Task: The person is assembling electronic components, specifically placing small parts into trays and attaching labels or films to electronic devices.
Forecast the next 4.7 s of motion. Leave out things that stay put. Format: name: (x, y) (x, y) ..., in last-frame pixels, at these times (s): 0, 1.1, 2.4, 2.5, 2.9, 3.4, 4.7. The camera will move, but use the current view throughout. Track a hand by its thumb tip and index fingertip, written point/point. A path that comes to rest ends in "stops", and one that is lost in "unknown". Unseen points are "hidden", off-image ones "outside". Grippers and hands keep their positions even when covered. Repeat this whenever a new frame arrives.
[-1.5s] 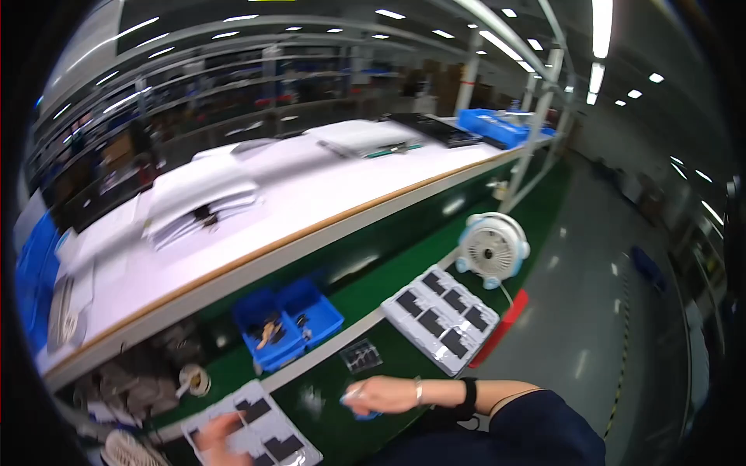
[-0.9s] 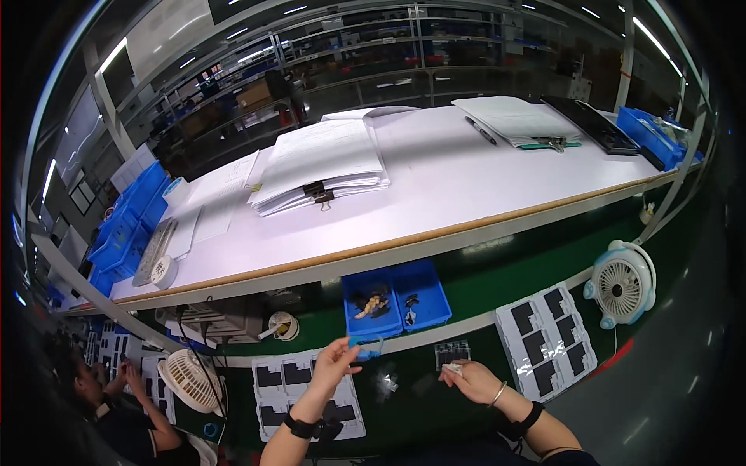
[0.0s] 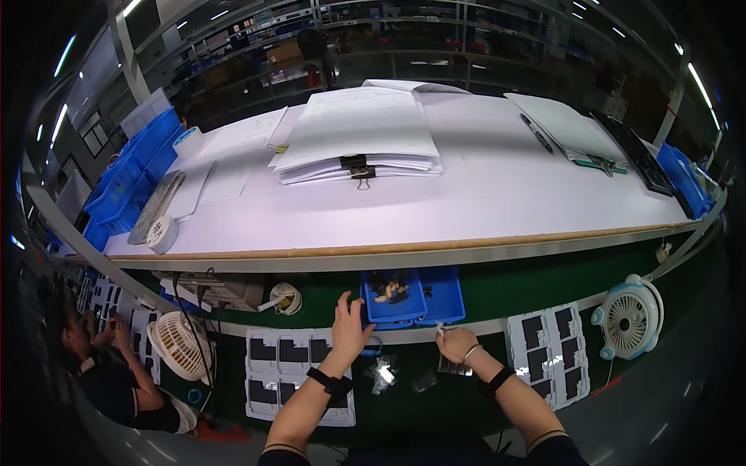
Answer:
blue bin of finger cots and scraps: (394, 295) (284, 335) (319, 344) (322, 330) (380, 295) stops
left hand: (371, 323)/(362, 302) (286, 397)/(279, 390) (299, 402)/(297, 395) (300, 387)/(298, 379) (360, 322)/(357, 316) (354, 326)/(353, 300) (353, 354)/(354, 317)
right hand: (436, 336)/(446, 345) (394, 304)/(399, 311) (442, 300)/(447, 299) (436, 322)/(441, 319) (445, 371)/(445, 361) (656, 354)/(670, 351) (645, 298)/(638, 300)

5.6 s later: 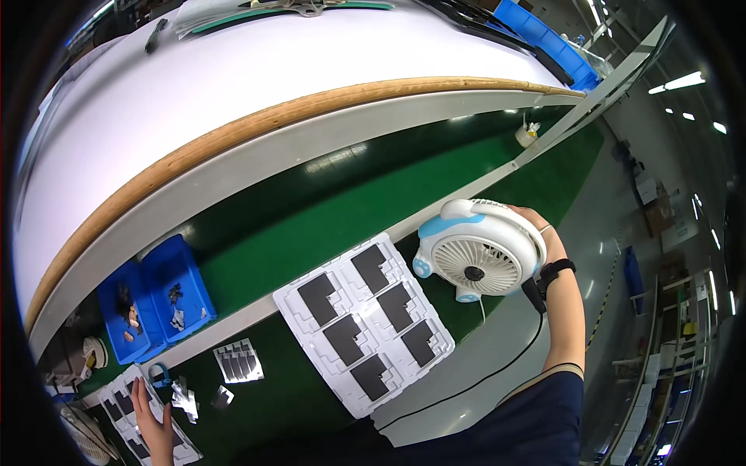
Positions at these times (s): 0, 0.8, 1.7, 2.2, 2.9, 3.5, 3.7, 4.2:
white and blue desk fan: (479, 254) (478, 257) (400, 196) (354, 183) (310, 199) stops
left hand: (164, 413)/(140, 382) (168, 410)/(145, 379) (167, 452)/(136, 426) outside/(143, 443) outside outside outside outside
right hand: (501, 207)/(493, 210) (536, 231)/(528, 232) (464, 143)/(459, 143) (412, 134)/(412, 124) (412, 244)/(413, 242) (468, 422)/(470, 421) (407, 425)/(413, 418) (321, 462)/(309, 459)

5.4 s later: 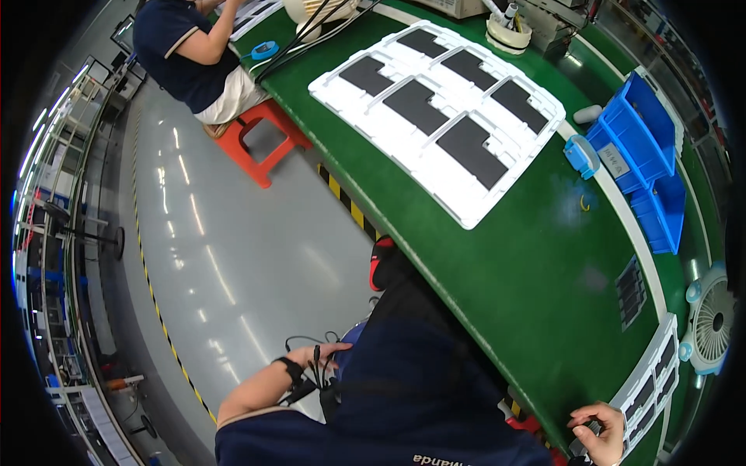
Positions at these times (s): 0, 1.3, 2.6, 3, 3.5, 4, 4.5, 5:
blue bin of finger cots and scraps: (639, 126) (639, 126) (639, 126) (639, 126) (639, 126) (639, 126) (639, 126) (660, 59)
blue wrist strap: (582, 156) (582, 156) (582, 156) (582, 156) (597, 169) (603, 247) (688, 215) (670, 170)
right hand: (575, 428)/(574, 414) (593, 443)/(600, 424) unknown

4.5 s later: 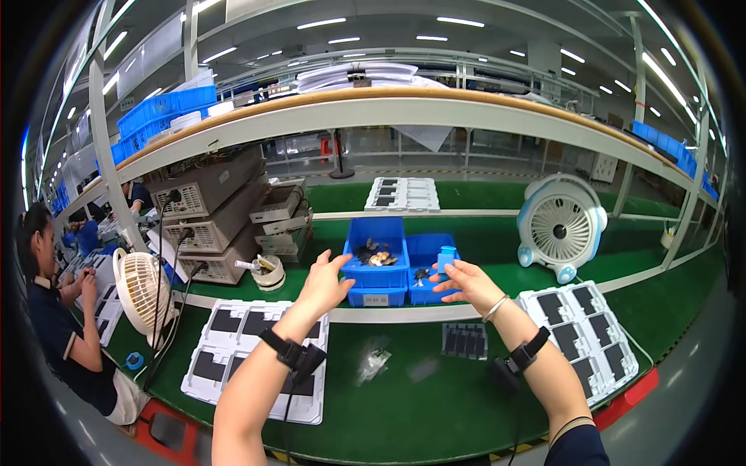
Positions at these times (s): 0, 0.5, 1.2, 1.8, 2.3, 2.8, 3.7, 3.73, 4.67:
blue bin of finger cots and scraps: (375, 252) (341, 212) (311, 244) (365, 246) (374, 252) stops
blue wrist strap: (445, 261) (416, 250) hidden hidden hidden hidden hidden hidden hidden
grey earbud case: (338, 290) (338, 290) (338, 290) (338, 290) (338, 290) (336, 287) (414, 357) (417, 362) (407, 340)
left hand: (351, 285)/(347, 257) (319, 248)/(312, 244) (284, 282)/(277, 275) (338, 276)/(333, 265) (350, 279)/(345, 270) (339, 302)/(335, 277) (400, 365)/(405, 330) (401, 364)/(409, 335) (406, 360)/(405, 305)
right hand: (445, 263)/(434, 267) (420, 247)/(419, 254) (397, 272)/(397, 262) (419, 278)/(418, 272) (447, 302)/(440, 286) (436, 313)/(424, 299) (432, 370)/(408, 322) (432, 370)/(411, 327) (429, 348)/(424, 327)

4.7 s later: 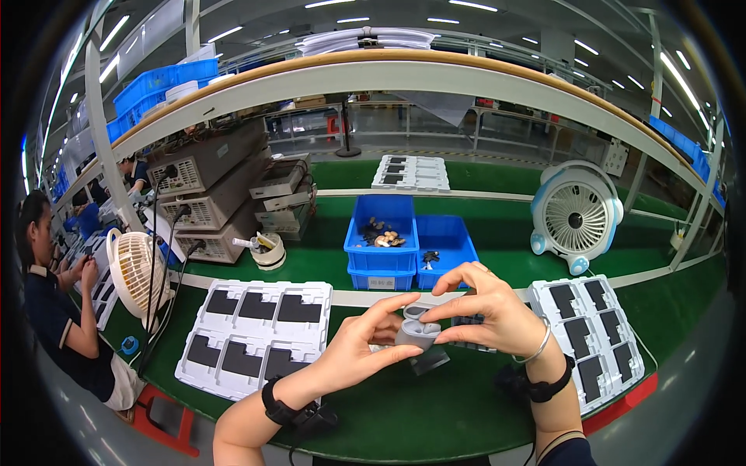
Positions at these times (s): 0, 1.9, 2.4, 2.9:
grey earbud case: (417, 332) (425, 378) (425, 373) (406, 326)
left hand: (414, 352)/(415, 292) (439, 376)/(435, 375) (432, 374)/(434, 374) (404, 348)/(389, 301)

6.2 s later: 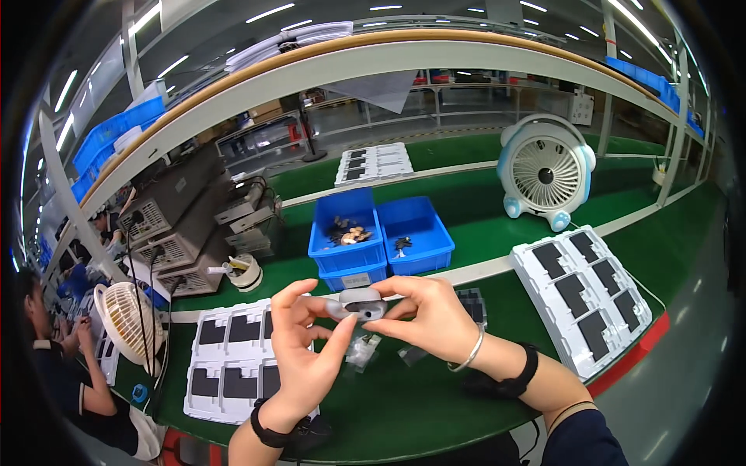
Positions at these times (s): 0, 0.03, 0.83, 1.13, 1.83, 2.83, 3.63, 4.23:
grey earbud case: (359, 308) (349, 309) (349, 301) (322, 312) (285, 280) (305, 270) (303, 278) (303, 278)
left hand: (351, 324)/(309, 280) (349, 324)/(307, 281) (339, 314)/(333, 274) (349, 316)/(349, 283) (285, 287)/(284, 273) (309, 284)/(305, 260) (232, 312)/(236, 300) (257, 338)/(258, 309)
right hand: (371, 327)/(372, 295) (368, 329)/(370, 296) (368, 315)/(364, 289) (368, 313)/(359, 286) (409, 278)/(407, 248) (410, 287)/(403, 246) (415, 298)/(408, 276) (499, 422)/(460, 415)

